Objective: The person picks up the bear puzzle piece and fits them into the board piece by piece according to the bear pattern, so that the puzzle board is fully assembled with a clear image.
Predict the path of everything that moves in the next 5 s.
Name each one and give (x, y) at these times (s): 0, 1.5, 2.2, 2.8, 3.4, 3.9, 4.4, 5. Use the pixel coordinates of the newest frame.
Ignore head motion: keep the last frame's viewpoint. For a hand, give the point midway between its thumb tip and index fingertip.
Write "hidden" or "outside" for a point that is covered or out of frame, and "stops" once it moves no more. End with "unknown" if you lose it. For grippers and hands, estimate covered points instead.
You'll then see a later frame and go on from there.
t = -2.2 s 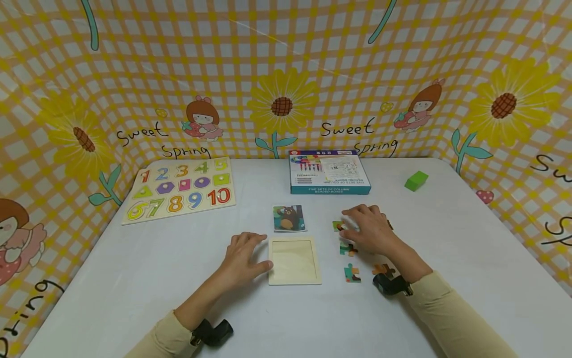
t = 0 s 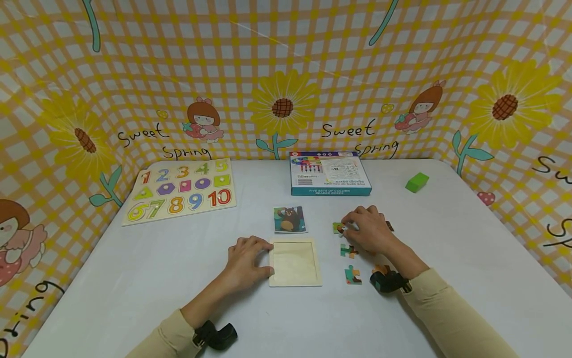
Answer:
green corner puzzle piece: (339, 228) (302, 241) (289, 248) (283, 249) stops
right hand: (358, 227) (321, 241) (309, 246) (302, 248) stops

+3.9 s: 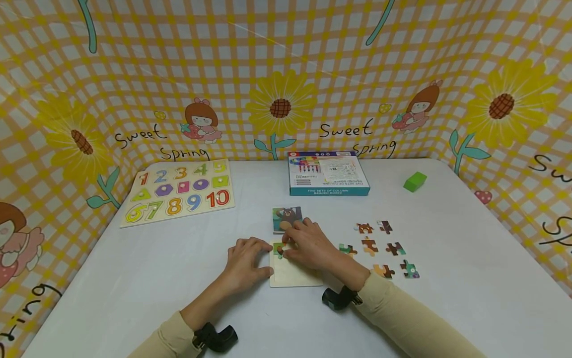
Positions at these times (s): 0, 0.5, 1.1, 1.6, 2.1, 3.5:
right hand: (299, 248) (299, 248) (301, 246) (315, 241) (340, 232) (380, 224)

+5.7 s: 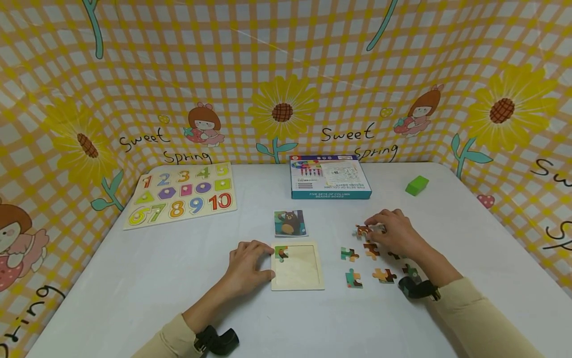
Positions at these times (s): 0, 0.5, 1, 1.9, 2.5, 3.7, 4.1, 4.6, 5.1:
brown bear face puzzle piece: (363, 231) (347, 237) (328, 245) (301, 250) (296, 250) stops
left hand: (290, 261) (290, 261) (289, 261) (289, 261) (289, 262) (290, 259) (296, 251) (305, 249) (306, 250)
right hand: (379, 229) (364, 236) (345, 245) (321, 249) (314, 250) stops

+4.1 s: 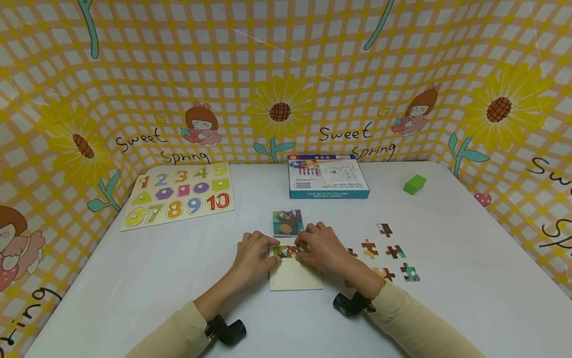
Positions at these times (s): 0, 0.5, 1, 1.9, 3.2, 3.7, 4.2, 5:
right hand: (311, 250) (311, 250) (311, 250) (311, 250) (346, 234) (368, 231) (389, 227) (402, 228)

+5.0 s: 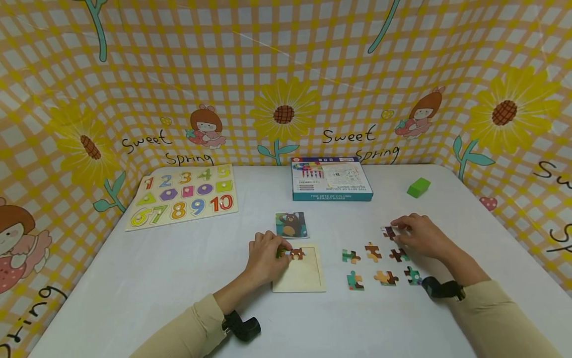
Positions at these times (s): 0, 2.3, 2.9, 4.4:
dark purple corner puzzle piece: (389, 232) (350, 244) (325, 252) (310, 254)
right hand: (406, 231) (369, 243) (345, 251) (328, 253)

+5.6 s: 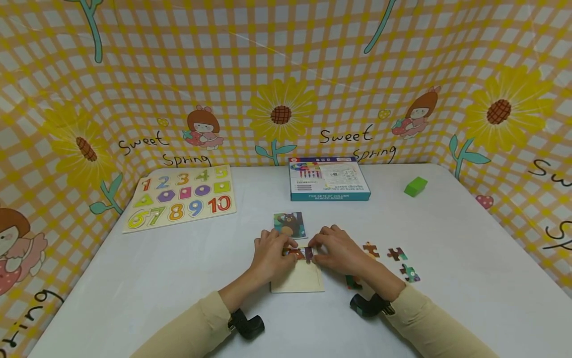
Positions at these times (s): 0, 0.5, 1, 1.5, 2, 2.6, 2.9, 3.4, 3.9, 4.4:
left hand: (312, 250) (317, 251) (317, 252) (316, 251) (315, 249) (293, 253) (290, 258) (290, 264) stops

